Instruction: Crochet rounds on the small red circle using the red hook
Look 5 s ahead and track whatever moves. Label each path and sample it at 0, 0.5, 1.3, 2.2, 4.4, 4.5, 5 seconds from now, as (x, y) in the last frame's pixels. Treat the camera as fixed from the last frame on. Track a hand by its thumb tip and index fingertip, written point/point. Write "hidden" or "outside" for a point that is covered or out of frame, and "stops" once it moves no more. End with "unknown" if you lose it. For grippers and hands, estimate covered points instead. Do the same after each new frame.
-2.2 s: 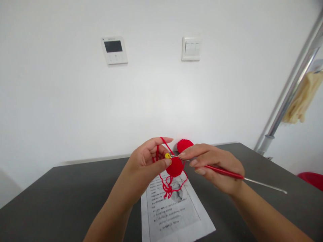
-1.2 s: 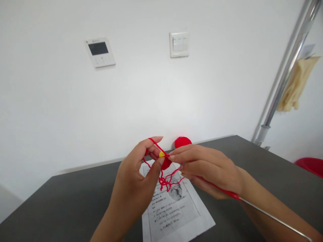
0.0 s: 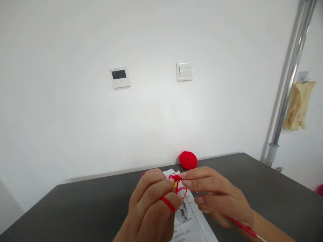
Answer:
red-handled crochet hook: (226, 223) (232, 222) (229, 218) (234, 199) (238, 197) (239, 200) (229, 218)
small red crochet circle with yellow stitch marker: (176, 179) (177, 181) (183, 186) (175, 186) (182, 188) (181, 187) (178, 188)
left hand: (171, 194)/(183, 203) (169, 193)/(183, 204) (182, 176)/(173, 159) (177, 180)/(173, 162) (178, 204)/(179, 211) (172, 188)/(170, 193) (182, 178)/(172, 163)

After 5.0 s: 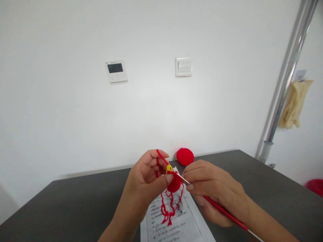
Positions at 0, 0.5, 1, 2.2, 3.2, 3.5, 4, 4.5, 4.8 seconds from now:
red-handled crochet hook: (222, 210) (212, 203) (216, 190) (205, 194) (213, 213) (212, 218) (208, 222) (207, 221) (223, 202)
small red crochet circle with yellow stitch marker: (174, 182) (172, 179) (168, 178) (168, 169) (171, 172) (172, 177) (175, 180) (176, 179) (175, 174)
left hand: (177, 172)/(168, 159) (174, 172)/(171, 157) (170, 171)/(170, 157) (162, 163)/(163, 155) (158, 180)/(169, 184) (160, 198)/(171, 209) (164, 202)/(173, 213) (170, 195)/(174, 209) (166, 168)/(161, 172)
right hand: (194, 189)/(185, 193) (191, 187)/(181, 184) (195, 189)/(188, 189) (182, 177)/(177, 181) (188, 200)/(176, 187) (183, 196)/(170, 169) (191, 211)/(179, 209) (191, 214)/(179, 209) (198, 196)/(188, 192)

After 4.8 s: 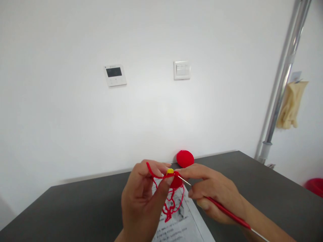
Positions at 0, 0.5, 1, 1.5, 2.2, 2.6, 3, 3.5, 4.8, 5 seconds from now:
red-handled crochet hook: (225, 210) (210, 201) (205, 186) (203, 177) (198, 176) (198, 175) (194, 179) (199, 170) (218, 174) (218, 174)
small red crochet circle with yellow stitch marker: (176, 180) (176, 183) (173, 175) (168, 170) (176, 175) (176, 175) (176, 180) (177, 175) (173, 172) (173, 172)
left hand: (167, 174)/(162, 179) (179, 176)/(170, 170) (173, 172)/(172, 172) (168, 165)/(166, 169) (176, 165)/(174, 173) (170, 163)/(174, 168) (173, 174)/(175, 169) (180, 172)/(177, 162) (174, 167)/(173, 157) (176, 169)/(174, 158)
right hand: (200, 204)/(189, 199) (189, 186)/(182, 183) (184, 179)/(176, 176) (186, 168)/(180, 175) (177, 169)/(186, 181) (177, 169)/(187, 181) (176, 174)/(180, 182) (177, 169)/(183, 176) (225, 160)/(197, 172) (223, 160)/(195, 172)

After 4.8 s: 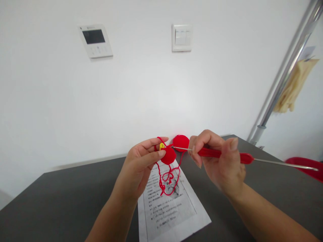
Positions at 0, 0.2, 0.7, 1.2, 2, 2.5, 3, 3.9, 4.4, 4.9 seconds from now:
red-handled crochet hook: (223, 155) (222, 155) (212, 164) (203, 169) (211, 159) (213, 173) (216, 160) (208, 171) (201, 165) (200, 151)
small red crochet circle with yellow stitch marker: (168, 155) (169, 155) (170, 160) (167, 159) (164, 160) (164, 158) (166, 157) (168, 160) (171, 160) (174, 158)
left hand: (170, 150)/(168, 139) (172, 152)/(170, 141) (171, 154)/(169, 135) (166, 154)/(162, 131) (166, 153)/(163, 135) (167, 152)/(160, 132) (168, 150)/(160, 132) (168, 155)/(165, 132) (170, 155)/(163, 127) (174, 153)/(170, 131)
right hand: (234, 138)/(196, 154) (231, 140)/(193, 154) (185, 154)/(183, 159) (178, 165)/(171, 159) (184, 163)/(178, 163) (182, 168)/(176, 170) (186, 157)/(180, 162) (183, 165)/(174, 163) (173, 156)/(175, 158) (174, 150)/(181, 149)

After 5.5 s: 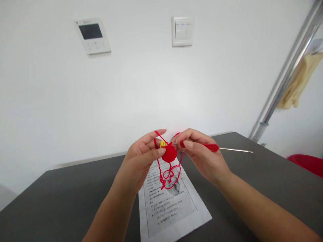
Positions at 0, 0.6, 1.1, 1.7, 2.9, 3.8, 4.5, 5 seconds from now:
red-handled crochet hook: (200, 146) (204, 145) (211, 161) (204, 176) (217, 159) (213, 183) hidden hidden
small red crochet circle with yellow stitch marker: (169, 153) (166, 153) (165, 152) (162, 150) (167, 159) (165, 154) (169, 166) (170, 169)
left hand: (170, 148)/(167, 132) (166, 147)/(164, 130) (164, 146)/(161, 128) (162, 144)/(157, 128) (166, 151)/(163, 133) (160, 148)/(155, 132) (160, 186)/(171, 204) (158, 192)/(174, 207)
right hand: (180, 143)/(176, 144) (187, 142)/(181, 140) (191, 154)/(181, 153) (184, 161)/(174, 161) (194, 161)/(187, 164) (182, 171)/(177, 171) unknown

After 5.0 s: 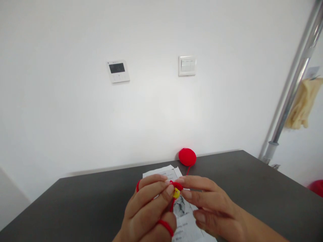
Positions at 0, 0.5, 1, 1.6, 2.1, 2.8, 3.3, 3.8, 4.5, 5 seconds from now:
red-handled crochet hook: hidden (219, 225) (223, 209) (222, 198) (207, 204) (191, 178) (196, 180) (202, 185) (204, 190) (201, 188)
small red crochet circle with yellow stitch marker: (177, 186) (177, 183) (175, 176) (176, 178) (174, 177) (168, 174) (170, 177) (169, 176) (172, 176) (173, 168)
left hand: (167, 206)/(180, 219) (170, 195)/(179, 212) (173, 169)/(165, 156) (175, 172)/(172, 154) (174, 171)/(171, 149) (167, 168)/(166, 147) (169, 171)/(169, 151) (170, 168)/(167, 150) (169, 172)/(173, 155) (170, 170)/(178, 165)

